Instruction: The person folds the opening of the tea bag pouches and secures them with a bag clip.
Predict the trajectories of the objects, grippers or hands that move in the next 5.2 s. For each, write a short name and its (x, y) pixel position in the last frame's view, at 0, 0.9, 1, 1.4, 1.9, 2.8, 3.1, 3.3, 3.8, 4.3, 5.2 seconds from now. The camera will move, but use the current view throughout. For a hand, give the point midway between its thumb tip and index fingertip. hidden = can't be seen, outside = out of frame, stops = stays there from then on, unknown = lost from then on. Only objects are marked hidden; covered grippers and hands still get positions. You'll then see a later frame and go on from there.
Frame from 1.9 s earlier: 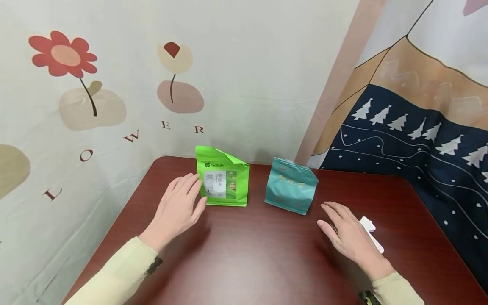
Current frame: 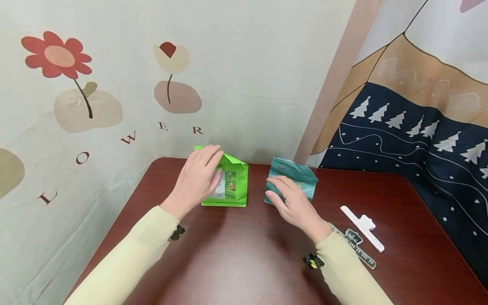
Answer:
left hand: (214, 161) (216, 155) (215, 154) (218, 155) (221, 157) (224, 155) (225, 156) (225, 158) (225, 158) (231, 164) (228, 162)
right hand: (260, 188) (244, 175) (243, 174) (239, 171) (236, 169) (235, 164) (234, 165) stops

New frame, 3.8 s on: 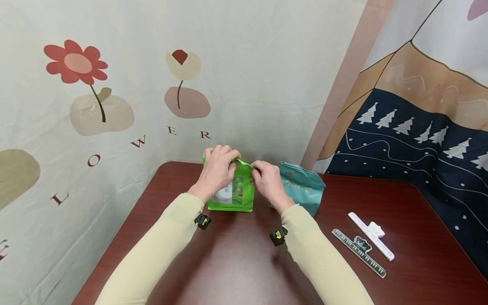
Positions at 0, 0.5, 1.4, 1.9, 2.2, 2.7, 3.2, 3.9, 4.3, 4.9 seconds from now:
left hand: (233, 162) (238, 167) (236, 166) (235, 167) (235, 167) (231, 165) (224, 166) stops

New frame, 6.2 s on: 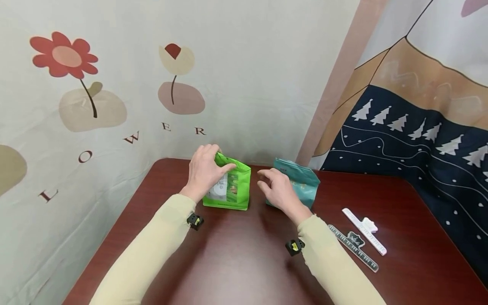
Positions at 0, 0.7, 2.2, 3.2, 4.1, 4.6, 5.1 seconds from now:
right hand: (251, 179) (268, 187) (298, 208) (316, 217) (331, 225) (337, 230) (339, 232)

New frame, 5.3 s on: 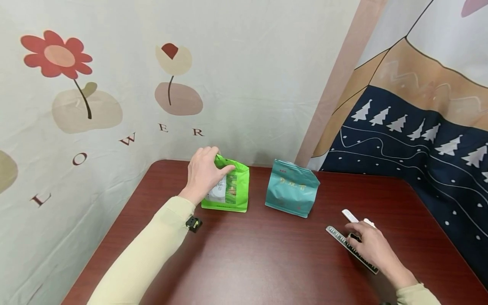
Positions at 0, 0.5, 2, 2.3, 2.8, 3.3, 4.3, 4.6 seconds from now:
piano-key patterned bag clip: (352, 248) (352, 248) (353, 246) (353, 244) (350, 241) (345, 236) (339, 232) (334, 228)
right hand: (340, 235) (343, 237) (349, 242) (348, 239) (344, 235) (340, 234) (333, 230) (328, 225)

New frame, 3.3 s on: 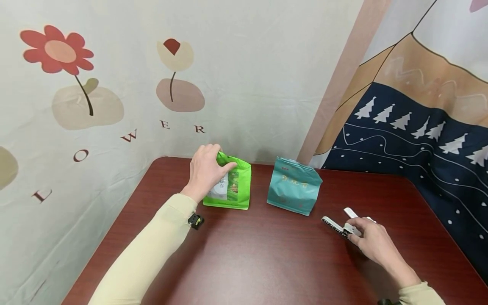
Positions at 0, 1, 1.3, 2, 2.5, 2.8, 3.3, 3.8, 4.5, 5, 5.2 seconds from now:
piano-key patterned bag clip: (348, 235) (341, 230) (337, 227) (325, 219) (319, 215) (314, 212) (306, 209) (299, 205) (293, 198) (286, 193) (284, 191)
right hand: (343, 233) (335, 229) (331, 224) (320, 216) (313, 212) (309, 209) (300, 204) (294, 201) (287, 195) (280, 189) (279, 188)

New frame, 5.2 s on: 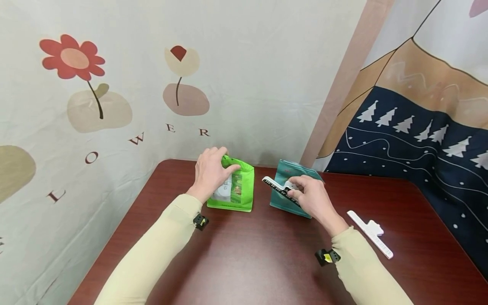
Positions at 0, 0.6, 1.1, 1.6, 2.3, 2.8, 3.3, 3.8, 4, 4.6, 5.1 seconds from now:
piano-key patterned bag clip: (287, 192) (283, 189) (280, 187) (278, 183) (273, 179) (271, 179) (268, 178) (265, 177) (264, 177) (260, 175) (259, 175)
right hand: (281, 189) (277, 186) (274, 184) (272, 181) (267, 175) (264, 175) (261, 176) (259, 174) (258, 174) (255, 172) (253, 171)

